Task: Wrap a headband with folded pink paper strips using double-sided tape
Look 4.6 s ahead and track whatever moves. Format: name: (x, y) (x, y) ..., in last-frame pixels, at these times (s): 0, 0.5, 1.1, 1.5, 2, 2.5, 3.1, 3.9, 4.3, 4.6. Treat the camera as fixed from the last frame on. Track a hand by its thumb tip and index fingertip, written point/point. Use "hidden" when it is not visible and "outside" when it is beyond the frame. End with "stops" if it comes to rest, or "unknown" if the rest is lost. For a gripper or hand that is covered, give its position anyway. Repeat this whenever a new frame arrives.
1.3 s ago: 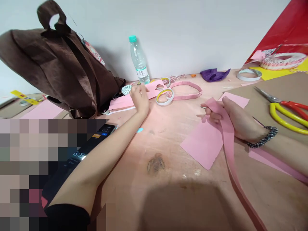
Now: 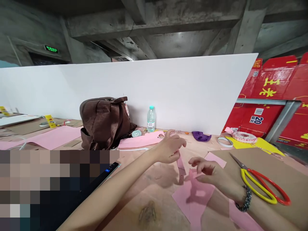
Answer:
pink paper-wrapped headband: (179, 157) (184, 158) (192, 144) (180, 127) (191, 129) (191, 137) (198, 139) (196, 147) (189, 138) (193, 150)
long folded pink paper strip: (195, 199) (188, 197) (184, 203) (189, 199) (219, 189) (226, 195) (230, 194) (224, 218) (246, 189) (246, 195)
double-sided tape roll with yellow core: (158, 153) (157, 155) (156, 160) stops
left hand: (175, 152)/(184, 149) (184, 139)/(183, 139) (196, 140)/(196, 145) (183, 127)/(185, 131) (191, 132)/(193, 136) (196, 138)/(195, 142) (198, 142)/(196, 145) (202, 153)/(199, 157) (188, 136)/(188, 137) (184, 138)/(184, 138)
right hand: (195, 179)/(200, 178) (190, 178)/(195, 181) (198, 174)/(201, 177) (206, 168)/(209, 172) (216, 147)/(211, 146) (207, 155)/(215, 159) (205, 159)/(212, 165) (198, 169)/(207, 172) (218, 141)/(222, 153) (211, 156)/(213, 165)

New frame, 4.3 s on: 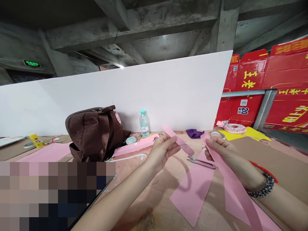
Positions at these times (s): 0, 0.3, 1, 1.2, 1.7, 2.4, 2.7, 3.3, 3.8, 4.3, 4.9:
pink paper-wrapped headband: (179, 140) (184, 150) (202, 155) (203, 152) (195, 142) (192, 158) (184, 174) (181, 160) (186, 169) (189, 150) (185, 147)
long folded pink paper strip: (233, 182) (234, 188) (232, 190) (225, 193) (223, 191) (238, 206) (244, 213) (227, 188) (235, 205) (237, 215) (233, 214)
left hand: (177, 138)/(177, 139) (175, 139)/(175, 140) (209, 172)/(210, 173) (204, 164)/(203, 171) (189, 146)/(190, 151) (174, 135)/(179, 137) (179, 155)/(181, 163) (180, 138)/(182, 147) (182, 147)/(189, 178) (181, 138)/(191, 155) (181, 138)/(185, 140)
right hand: (205, 139)/(210, 149) (200, 154)/(203, 163) (210, 135)/(200, 138) (213, 133)/(200, 133) (215, 131)/(205, 136) (196, 165)/(194, 177) (201, 197)/(200, 208) (207, 144)/(202, 152) (196, 177)/(198, 188) (195, 182)/(192, 187) (196, 186)/(191, 190)

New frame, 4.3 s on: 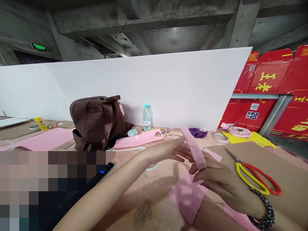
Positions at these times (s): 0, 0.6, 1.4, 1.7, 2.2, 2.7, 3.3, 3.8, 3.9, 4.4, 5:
pink paper-wrapped headband: (194, 148) (191, 144) (184, 140) (188, 136) (202, 143) (193, 127) (204, 146) (195, 162) (205, 164) (217, 174) (218, 178)
long folded pink paper strip: (243, 219) (237, 217) (208, 209) (225, 207) (232, 206) (244, 187) (223, 214) (226, 216) (231, 219) (233, 222) (238, 227)
left hand: (186, 134)/(195, 153) (187, 134)/(191, 137) (183, 135)/(180, 130) (187, 138)/(186, 132) (187, 149)/(185, 146) (179, 141)/(175, 140) (189, 139)/(189, 149) (197, 150)/(194, 155) (196, 151)/(192, 157) (193, 157)/(187, 168) (194, 161)/(189, 168)
right hand: (198, 181)/(194, 185) (199, 184)/(192, 188) (201, 200)/(196, 203) (214, 188)/(204, 190) (214, 160)/(214, 168) (257, 135)/(259, 149) (198, 159)/(211, 173) (202, 154)/(205, 161) (200, 157)/(206, 164) (191, 171)/(197, 181) (189, 174)/(194, 189)

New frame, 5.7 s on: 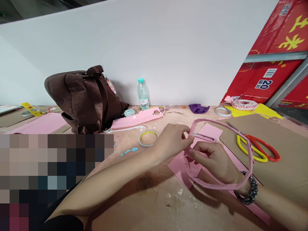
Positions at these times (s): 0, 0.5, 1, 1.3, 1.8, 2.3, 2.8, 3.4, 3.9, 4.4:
pink paper-wrapped headband: (219, 154) (219, 156) (204, 134) (222, 140) (205, 149) (213, 161) (168, 128) (206, 97) (188, 116) (182, 130)
long folded pink paper strip: (233, 191) (225, 189) (234, 186) (245, 190) (248, 189) (251, 188) (200, 155) (192, 128) (187, 131) (187, 157)
left hand: (193, 137)/(189, 145) (194, 138)/(190, 144) (200, 140)/(198, 141) (199, 138)/(197, 139) (200, 132)/(197, 134) (203, 138)/(200, 140) (199, 123)/(197, 128) (182, 109)/(179, 112) (194, 120)/(189, 111) (198, 144)/(198, 129)
right hand: (187, 148)/(195, 162) (189, 152)/(194, 162) (195, 139)/(205, 150) (196, 137)/(207, 147) unknown

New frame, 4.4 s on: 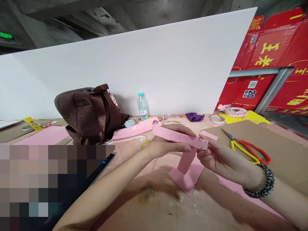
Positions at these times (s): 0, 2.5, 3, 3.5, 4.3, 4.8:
pink paper-wrapped headband: (180, 138) (186, 144) (186, 144) (177, 133) (193, 142) (187, 133)
long folded pink paper strip: (186, 162) (265, 123) (238, 153) (203, 115) (206, 134) (191, 147)
left hand: (193, 149)/(193, 136) (205, 148)/(196, 144) (202, 150)/(196, 142) (186, 131)/(183, 133) (197, 142)/(189, 145) (189, 131)/(182, 125)
right hand: (199, 136)/(197, 137) (211, 132)/(216, 148) (206, 137)/(213, 148) unknown

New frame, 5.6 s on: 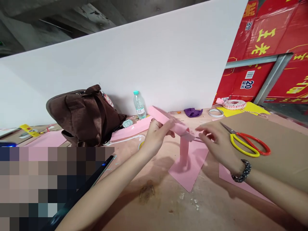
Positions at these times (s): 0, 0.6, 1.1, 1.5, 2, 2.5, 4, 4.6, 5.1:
pink paper-wrapped headband: (171, 123) (180, 140) (182, 140) (185, 142) (185, 141) (186, 138) (182, 136) (182, 137) (180, 136)
long folded pink paper strip: (184, 153) (190, 152) (198, 128) (199, 126) (200, 127) (205, 123) (213, 131) (205, 129) (196, 137)
left hand: (176, 119)/(179, 128) (186, 137)/(184, 144) (187, 140)/(189, 142) (188, 141)/(191, 143) (191, 145)/(190, 143) (182, 137)/(182, 139) (182, 137)/(180, 138) (184, 138)/(184, 139) (184, 139)/(183, 138)
right hand: (197, 136)/(194, 134) (189, 145)/(193, 151) (196, 138)/(198, 138) (194, 137)/(196, 139) (195, 139)/(201, 145) (197, 143)/(197, 143) (198, 141)/(199, 142) (197, 139)/(199, 141) (192, 144)/(195, 146)

